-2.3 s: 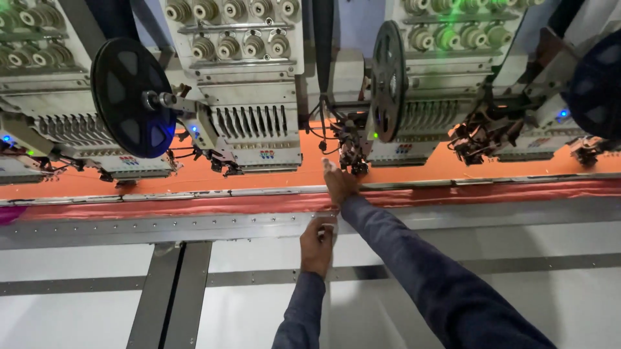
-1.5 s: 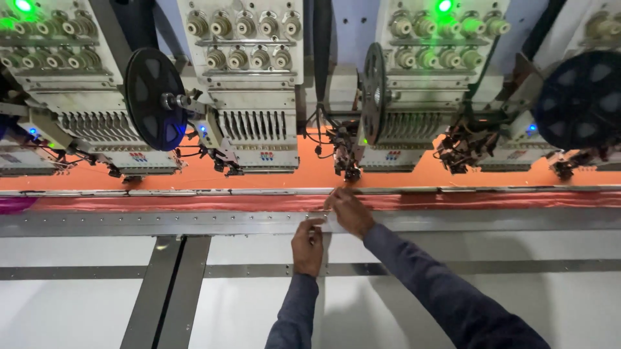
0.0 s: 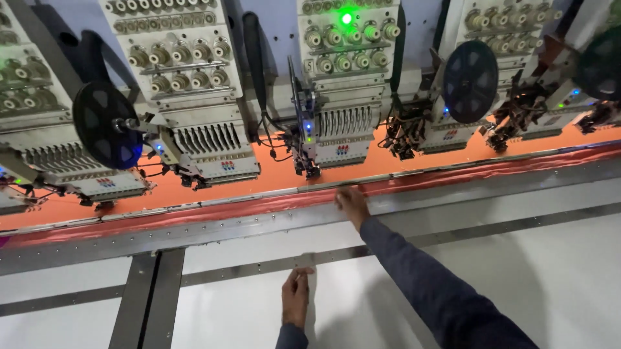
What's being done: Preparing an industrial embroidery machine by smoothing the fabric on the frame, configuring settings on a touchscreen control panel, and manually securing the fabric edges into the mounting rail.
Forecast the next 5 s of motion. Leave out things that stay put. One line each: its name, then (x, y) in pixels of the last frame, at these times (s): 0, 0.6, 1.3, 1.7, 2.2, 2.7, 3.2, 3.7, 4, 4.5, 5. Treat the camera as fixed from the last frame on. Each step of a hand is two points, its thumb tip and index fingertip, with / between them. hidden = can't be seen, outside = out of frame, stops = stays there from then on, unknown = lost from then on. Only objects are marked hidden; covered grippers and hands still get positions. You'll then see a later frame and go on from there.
left hand: (303, 277)/(314, 274) (310, 258)/(317, 264) (300, 254)/(310, 255) (302, 257)/(312, 259) (295, 263)/(306, 267) (310, 310)/(334, 286) (323, 347)/(335, 324) outside outside unknown
right hand: (340, 195)/(338, 202) (326, 163)/(325, 159) (330, 169)/(338, 167) (326, 149)/(324, 150) (334, 164)/(331, 159) (304, 231)/(292, 236) outside outside outside unknown

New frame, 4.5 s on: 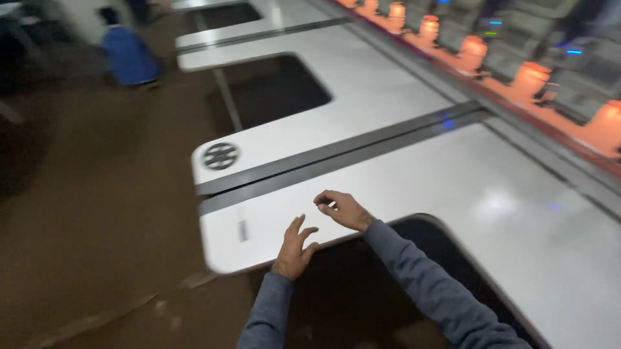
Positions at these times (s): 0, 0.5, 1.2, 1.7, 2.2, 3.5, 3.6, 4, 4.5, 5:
left hand: (317, 243)/(317, 229) (184, 266)/(175, 256) (119, 231)/(113, 228) (138, 175)/(138, 172) (198, 144)/(201, 141) (396, 153)/(406, 153) (460, 171)/(468, 172) outside outside outside
right hand: (317, 205)/(314, 203) (191, 234)/(192, 224) (128, 209)/(135, 207) (163, 162)/(173, 164) (220, 135)/(232, 140) (431, 171)/(440, 179) (505, 201)/(513, 205) outside outside outside

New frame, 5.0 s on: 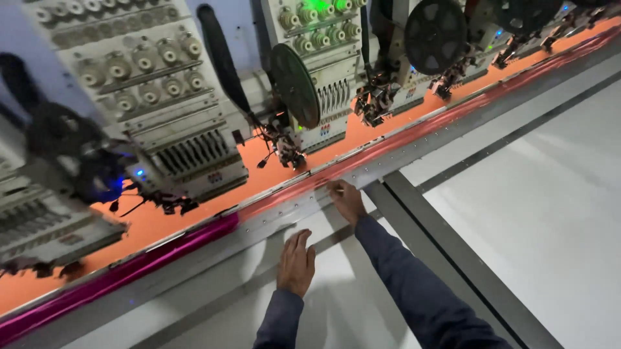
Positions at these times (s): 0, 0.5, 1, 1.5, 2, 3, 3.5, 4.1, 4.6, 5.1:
left hand: (310, 247)/(310, 232) (313, 212)/(315, 205) (312, 208)/(313, 202) (315, 212)/(317, 204) (322, 212)/(325, 205) (319, 202)/(329, 203) (320, 208)/(328, 208) (327, 201)/(336, 198) (355, 253)/(363, 250) (340, 229)/(346, 236)
right hand: (327, 187)/(326, 189) (325, 146)/(331, 143) (322, 149)/(326, 146) (315, 149)/(321, 144) (335, 156)/(344, 153) (320, 149)/(321, 146) (325, 151)/(335, 145) (348, 187)/(344, 182) (325, 152)/(320, 156) (319, 140)/(318, 142)

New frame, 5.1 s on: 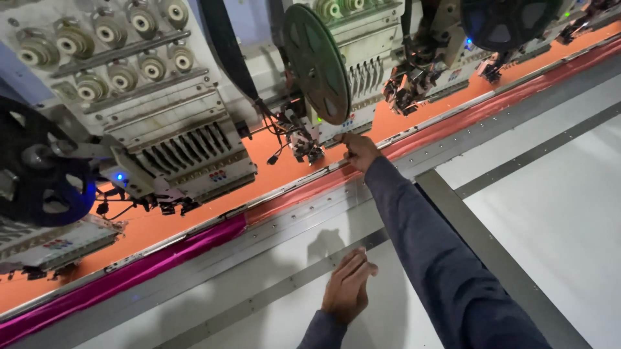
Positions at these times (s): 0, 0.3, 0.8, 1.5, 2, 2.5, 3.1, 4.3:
thin white thread: hidden hidden hidden (301, 256) (278, 262) (278, 259) (271, 269) outside
left hand: (365, 266)/(373, 277) (369, 280)/(378, 284) (333, 240)/(354, 234) (294, 301)/(310, 306) (269, 297)/(283, 299) (271, 293)/(284, 296) (265, 279)/(279, 267) outside
right hand: (339, 136)/(337, 137) (349, 146)/(342, 149) (353, 282)/(357, 301) (296, 192)/(294, 188) (277, 168)/(281, 164) (282, 163)/(283, 171) (303, 240)/(306, 238) outside

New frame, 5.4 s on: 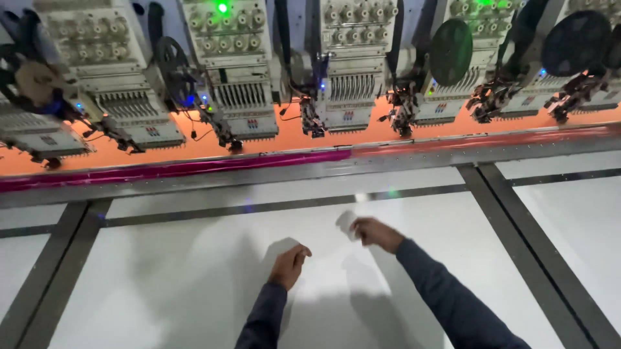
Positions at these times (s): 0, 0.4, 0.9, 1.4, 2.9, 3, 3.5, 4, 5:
thin white thread: hidden hidden hidden hidden (157, 311) (140, 317) (51, 347) outside outside
left hand: (303, 251)/(309, 256) (292, 292)/(301, 289) outside (256, 332)/(271, 326) (123, 322)/(139, 325) (121, 321)/(129, 319) (63, 339)/(69, 333) outside outside
right hand: (358, 234)/(351, 233) (303, 258)/(291, 260) (240, 280)/(227, 287) (284, 266)/(272, 273) (196, 297)/(200, 291) (156, 305)/(165, 291) outside outside outside

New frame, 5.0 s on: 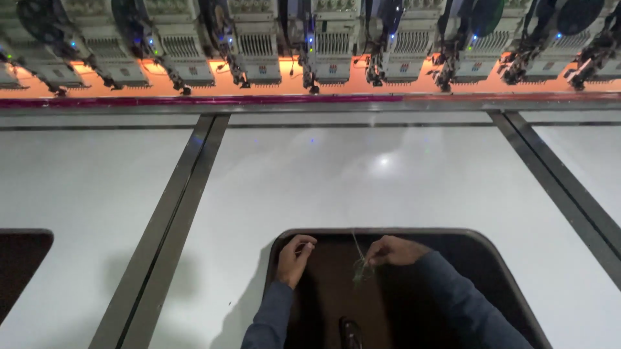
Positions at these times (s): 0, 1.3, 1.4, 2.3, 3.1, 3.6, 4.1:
left hand: (309, 243)/(315, 241) (302, 287)/(308, 272) (301, 255)/(304, 243) (318, 102)/(317, 94) (314, 71)/(317, 71) (312, 76)/(315, 74) (317, 79)/(318, 80)
right hand: (369, 265)/(364, 266) (359, 276)/(353, 275) (352, 248)/(348, 247) (337, 91)/(335, 91) (323, 69)/(330, 69) (320, 66)/(325, 64) (321, 73)/(323, 69)

